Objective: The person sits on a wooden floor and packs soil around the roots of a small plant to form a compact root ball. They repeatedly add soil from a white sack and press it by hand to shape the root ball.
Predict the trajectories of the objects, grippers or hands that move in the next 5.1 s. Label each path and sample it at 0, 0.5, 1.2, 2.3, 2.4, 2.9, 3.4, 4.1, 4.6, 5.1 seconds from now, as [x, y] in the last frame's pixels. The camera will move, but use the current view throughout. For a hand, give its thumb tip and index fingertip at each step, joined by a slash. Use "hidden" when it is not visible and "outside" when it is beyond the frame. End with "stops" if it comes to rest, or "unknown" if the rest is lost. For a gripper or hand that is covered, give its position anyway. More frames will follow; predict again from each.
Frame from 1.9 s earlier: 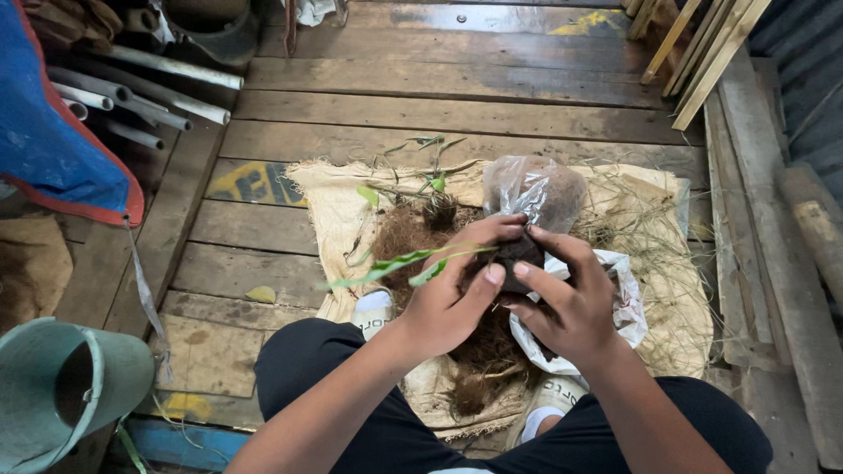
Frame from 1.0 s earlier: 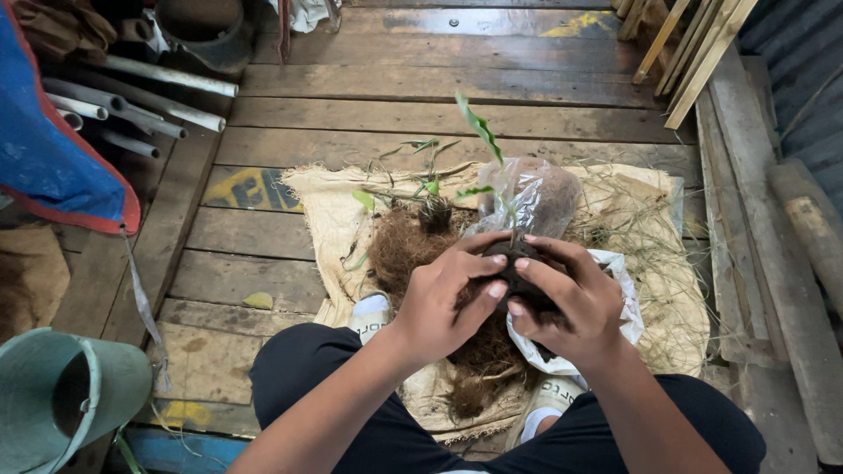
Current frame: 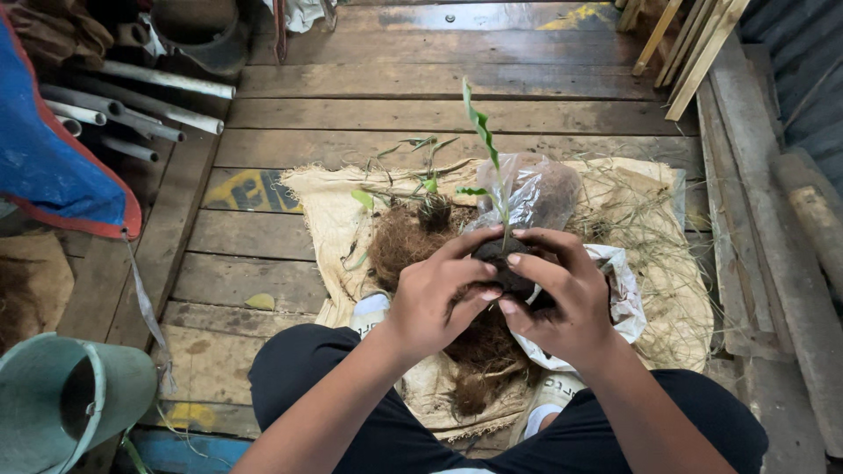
small plant with dark soil root ball: [507, 265] [496, 247] [482, 250] [526, 266] [526, 264] [518, 261] [516, 262] [483, 285] [464, 304] [412, 295]
left hand: [497, 289]/[484, 263] [487, 258]/[479, 228] [466, 217]/[492, 223] [530, 239]/[532, 245] [530, 239]/[531, 243] [523, 238]/[524, 240] [506, 229]/[521, 240] [452, 251]/[487, 257] [418, 287]/[461, 275] [357, 278]/[405, 264]
right hand: [495, 296]/[518, 259] [492, 273]/[515, 236] [543, 258]/[520, 224] [559, 358]/[553, 344] [559, 350]/[547, 331] [550, 342]/[547, 335] [556, 344]/[553, 322] [554, 310]/[554, 300] [557, 308]/[565, 290] [548, 304]/[558, 289]

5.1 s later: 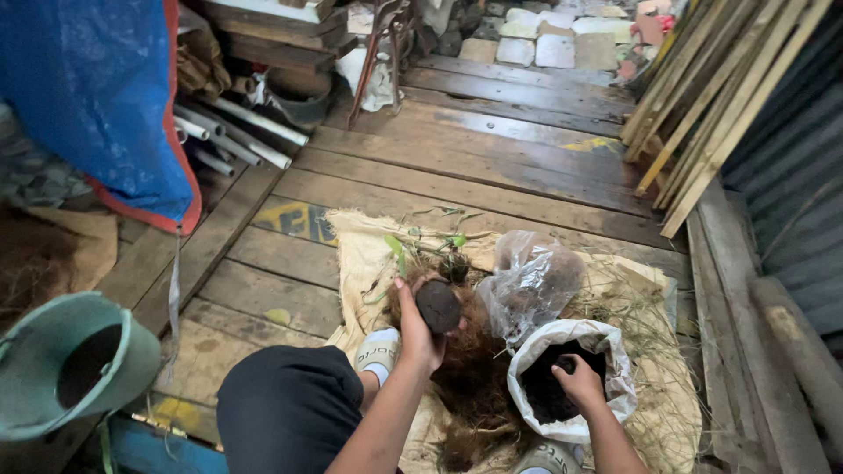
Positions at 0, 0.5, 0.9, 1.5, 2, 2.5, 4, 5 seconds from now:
small plant with dark soil root ball: [439, 307] [465, 301] [482, 301] [472, 293] [477, 283] [470, 290] [456, 286] [449, 296]
left hand: [396, 282]/[438, 280] [447, 281]/[464, 275] [469, 282]/[477, 282] [455, 271]/[473, 272] [463, 267]/[471, 262] [452, 269]/[471, 267] [436, 274]/[443, 263] [425, 265]/[450, 274]
right hand: [551, 362]/[561, 351] [551, 347]/[551, 350] [561, 342]/[560, 341] [552, 343]/[554, 350] [549, 351]/[559, 348] [560, 344]/[558, 348] [544, 370]/[557, 362] [564, 343]/[564, 334]

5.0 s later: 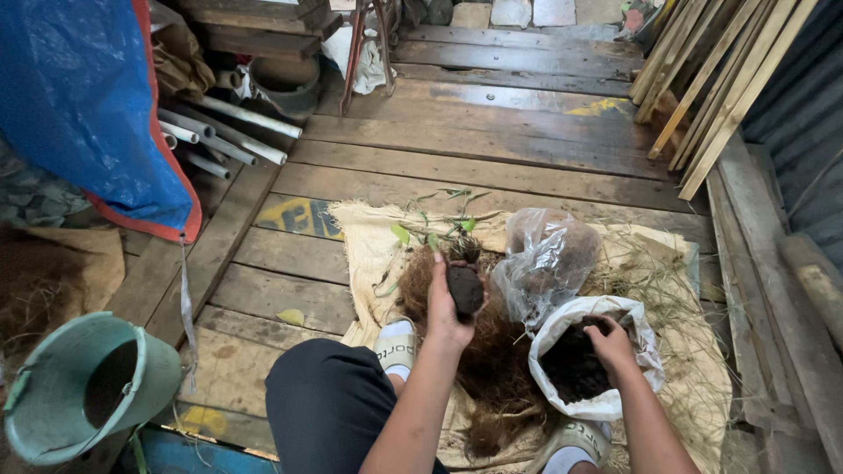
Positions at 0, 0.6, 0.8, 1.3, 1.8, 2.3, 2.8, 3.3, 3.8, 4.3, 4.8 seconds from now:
small plant with dark soil root ball: [464, 288] [467, 284] [469, 287] [486, 293] [496, 295] [502, 298] [499, 299] [503, 299] [493, 308] [524, 302] [541, 311]
left hand: [435, 257]/[462, 266] [438, 261]/[472, 263] [442, 261]/[474, 265] [468, 263]/[487, 267] [487, 270]/[496, 263] [485, 270]/[497, 265] [507, 288]/[507, 272] [495, 287]/[504, 267] [433, 287]/[476, 253] [460, 284]/[508, 262] [570, 340]/[540, 284]
right hand: [585, 325]/[585, 316] [586, 319]/[599, 307] [590, 318]/[596, 314] [605, 286]/[607, 278] [526, 290]/[543, 274] [512, 323]/[510, 277] [520, 323]/[511, 273] [531, 296]/[535, 264] [523, 289]/[492, 265] [562, 290]/[540, 276] [613, 313]/[575, 264]

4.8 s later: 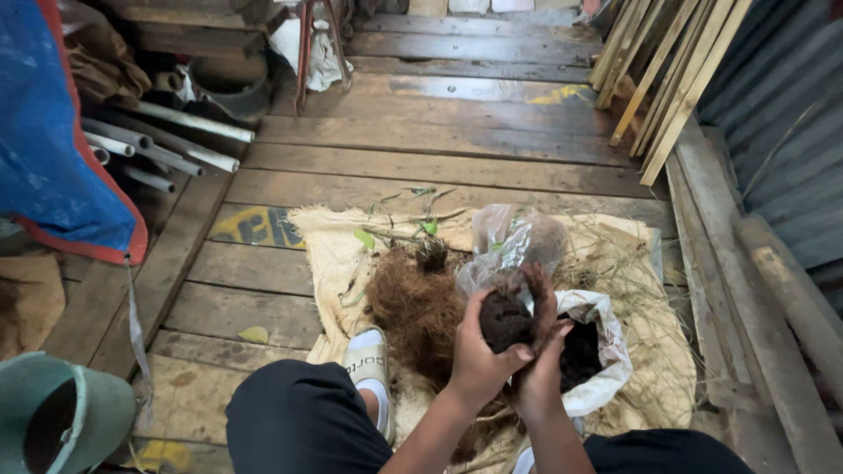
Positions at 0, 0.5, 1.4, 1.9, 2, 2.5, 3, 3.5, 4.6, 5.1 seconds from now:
small plant with dark soil root ball: [506, 320] [498, 318] [491, 317] [492, 331] [491, 330] [494, 329] [503, 332] [503, 331] [512, 247] [504, 257]
left hand: [534, 350]/[505, 291] [520, 338]/[501, 295] [471, 316]/[490, 290] [467, 308]/[494, 307] [472, 312]/[492, 310] [477, 309]/[490, 309] [511, 331]/[504, 309] [524, 350]/[505, 314] [523, 250]/[500, 197] [517, 261]/[498, 215]
right hand: [575, 320]/[538, 268] [559, 310]/[524, 269] [538, 318]/[531, 273] [531, 317]/[508, 282] [527, 315]/[504, 287] [524, 314]/[495, 296] [538, 322]/[508, 301] [540, 324]/[511, 302] [523, 243]/[515, 224] [516, 254]/[507, 235]

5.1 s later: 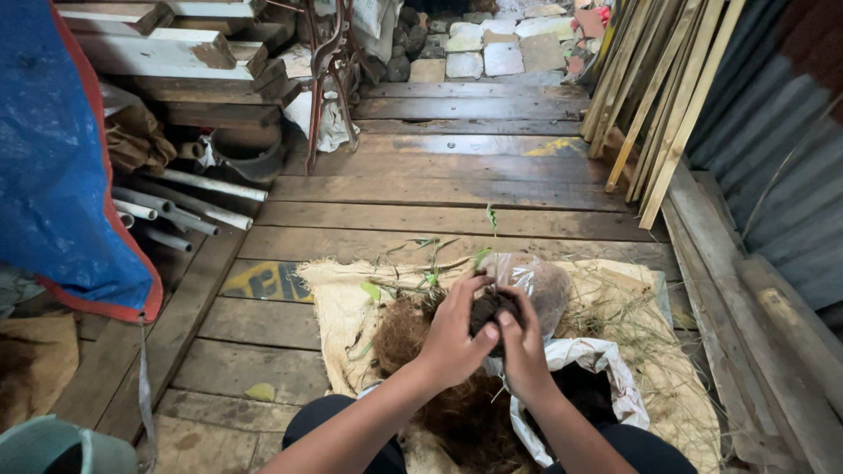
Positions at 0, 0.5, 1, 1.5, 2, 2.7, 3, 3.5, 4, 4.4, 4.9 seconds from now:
small plant with dark soil root ball: [493, 317] [496, 324] [501, 352] [507, 336] [499, 320] [472, 327] [469, 328] [464, 314] [474, 320] [463, 321] [453, 376]
left hand: [501, 324]/[484, 277] [494, 329]/[488, 284] [504, 369]/[504, 321] [535, 388]/[502, 306] [509, 351]/[487, 289] [471, 330]/[487, 311] [473, 331]/[479, 304] [485, 328]/[466, 290] [492, 348]/[475, 290] [459, 309]/[466, 296] [439, 368]/[450, 351]
right hand: [504, 313]/[495, 294] [533, 318]/[502, 292] [543, 360]/[544, 300] [568, 322]/[552, 272] [582, 318]/[543, 266] [484, 356]/[494, 291] [508, 354]/[497, 293] [496, 324]/[494, 304] [507, 313]/[494, 297] [493, 322]/[481, 296] [488, 360]/[455, 334]

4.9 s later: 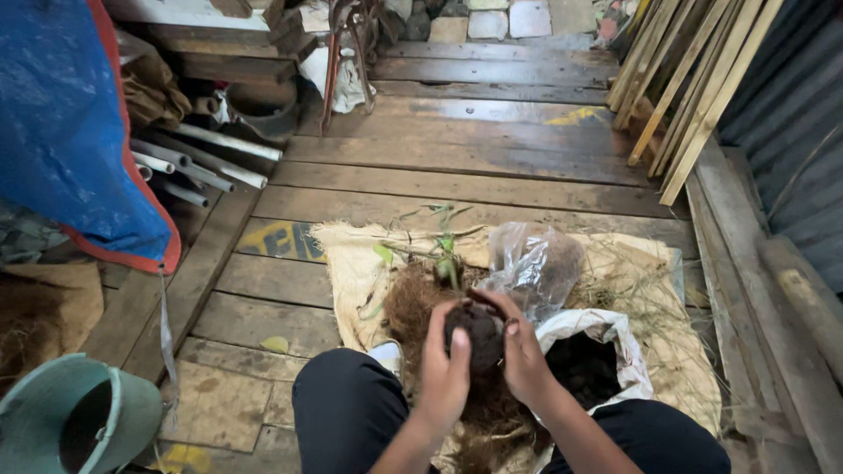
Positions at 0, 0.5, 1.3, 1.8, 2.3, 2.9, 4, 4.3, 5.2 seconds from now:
small plant with dark soil root ball: [474, 334] [495, 362] [494, 385] [497, 388] [497, 383] [478, 384] [470, 377] [471, 371] [466, 381]
left hand: [462, 326]/[472, 310] [509, 372]/[492, 336] [505, 391]/[479, 346] [485, 380]/[485, 355] [477, 372]/[494, 355] [453, 365]/[475, 361] [447, 356]/[464, 351] [475, 374]/[474, 348] [438, 359]/[465, 361]
right hand: [512, 320]/[477, 295] [536, 351]/[495, 328] [543, 388]/[504, 354] [525, 409]/[510, 369] [520, 395]/[520, 355] [493, 410]/[501, 361] [472, 396]/[477, 370] [486, 388]/[499, 350] [472, 397]/[479, 388]

